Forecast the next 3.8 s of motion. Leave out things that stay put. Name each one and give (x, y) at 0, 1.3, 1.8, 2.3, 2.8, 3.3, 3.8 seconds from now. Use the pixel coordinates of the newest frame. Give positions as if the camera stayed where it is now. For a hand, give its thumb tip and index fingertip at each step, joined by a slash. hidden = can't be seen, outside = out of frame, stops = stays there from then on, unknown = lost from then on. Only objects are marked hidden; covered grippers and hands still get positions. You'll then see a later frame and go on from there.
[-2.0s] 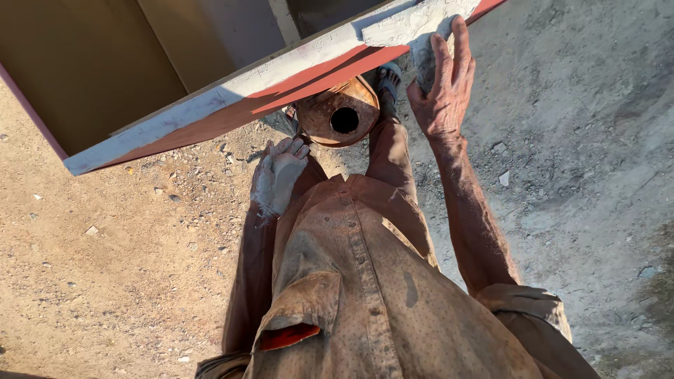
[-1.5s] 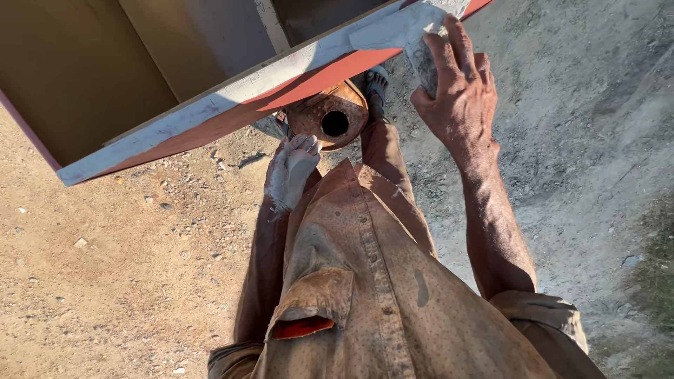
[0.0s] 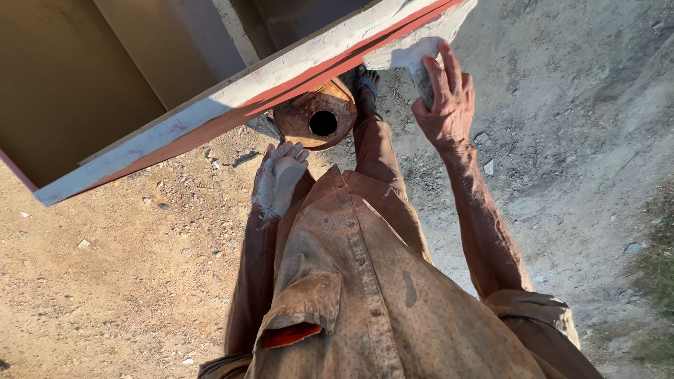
left hand: (272, 149)/(291, 146) (279, 141)/(300, 136) (274, 139)/(296, 134) (283, 141)/(304, 138) (285, 136)/(305, 134) (288, 132)/(310, 130) (295, 126)/(316, 123)
right hand: (428, 96)/(433, 54) (442, 129)/(443, 89) (486, 70)/(510, 27) (463, 80)/(483, 39) (458, 86)/(468, 44) (477, 65)/(486, 19) (507, 58)/(515, 3)

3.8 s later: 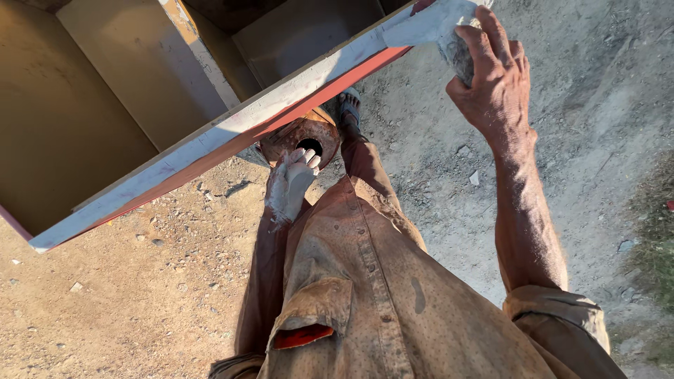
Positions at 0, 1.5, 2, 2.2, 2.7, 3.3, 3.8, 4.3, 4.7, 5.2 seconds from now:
left hand: (282, 155)/(301, 150) (273, 156)/(294, 150) (295, 146)/(313, 134) (305, 123)/(343, 111) (261, 149)/(320, 110) (99, 250)/(134, 182) (232, 200)/(260, 140) (350, 144)/(410, 95) (408, 178)/(433, 126) (594, 99)/(593, 57)
right hand: (467, 81)/(466, 35) (454, 71)/(454, 25) (465, 132)/(464, 93) (494, 165)/(462, 138) (362, 216)/(353, 179) (293, 167)/(241, 140) (513, 47)/(493, 5) (511, 135)/(474, 118) (526, 169)/(499, 139) (606, 149)/(554, 168)

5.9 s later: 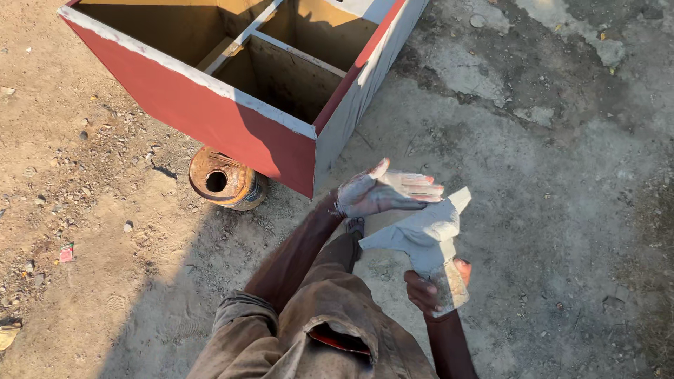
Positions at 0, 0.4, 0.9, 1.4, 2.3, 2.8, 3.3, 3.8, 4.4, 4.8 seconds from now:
left hand: (380, 150)/(424, 172) (393, 122)/(438, 121) (331, 138)/(355, 103) (371, 174)/(405, 152) (338, 239)/(351, 228) (375, 279)/(387, 267) (369, 272)/(381, 260) (372, 269)/(384, 255) (371, 259)/(383, 247) (369, 257)/(381, 245)
right hand: (459, 261)/(416, 247) (439, 188)/(443, 159) (440, 166)/(421, 137) (459, 159)/(433, 166) (397, 152)/(381, 134) (350, 172)/(347, 146) (364, 162)/(361, 135) (368, 159)/(361, 134) (372, 159)/(359, 133) (368, 165)/(351, 140)

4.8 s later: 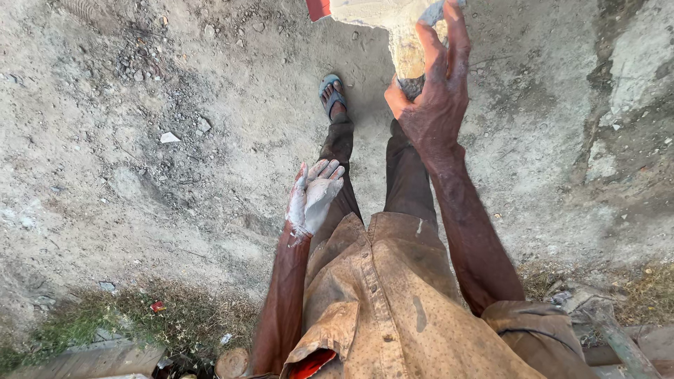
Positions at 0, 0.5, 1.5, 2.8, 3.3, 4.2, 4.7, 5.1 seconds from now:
left hand: (301, 166)/(326, 160) (309, 152)/(334, 149) (306, 141)/(331, 122) (317, 165)/(338, 161) (327, 158)/(348, 155) (331, 148)/(354, 145) (336, 142)/(357, 140) (335, 154)/(355, 152)
right hand: (399, 89)/(417, 38) (422, 76)/(448, 17) (454, 140)/(457, 96) (429, 74)/(462, 28) (450, 64)/(485, 6) (483, 40)/outside (508, 69)/(552, 26) (482, 39)/outside

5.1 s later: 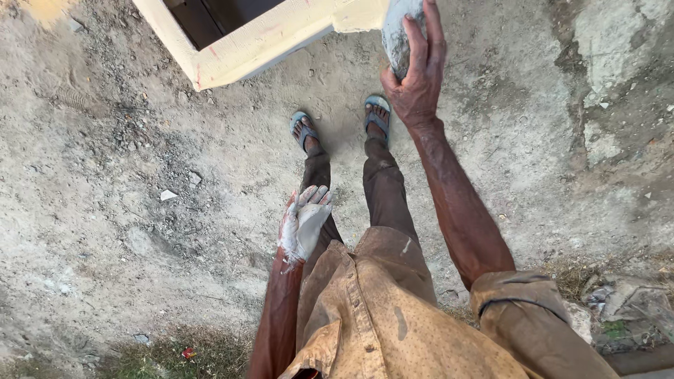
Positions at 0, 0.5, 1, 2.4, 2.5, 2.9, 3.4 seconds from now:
left hand: (293, 193)/(315, 187) (303, 180)/(325, 175) (299, 179)/(324, 173) (328, 158)/(352, 154) (323, 155)/(347, 152) (315, 148)/(339, 146) (318, 134)/(342, 134)
right hand: (398, 64)/(410, 25) (426, 58)/(435, 1) (425, 45)/outside (476, 29)/outside (474, 27)/outside (472, 29)/outside (473, 88)/(491, 40)

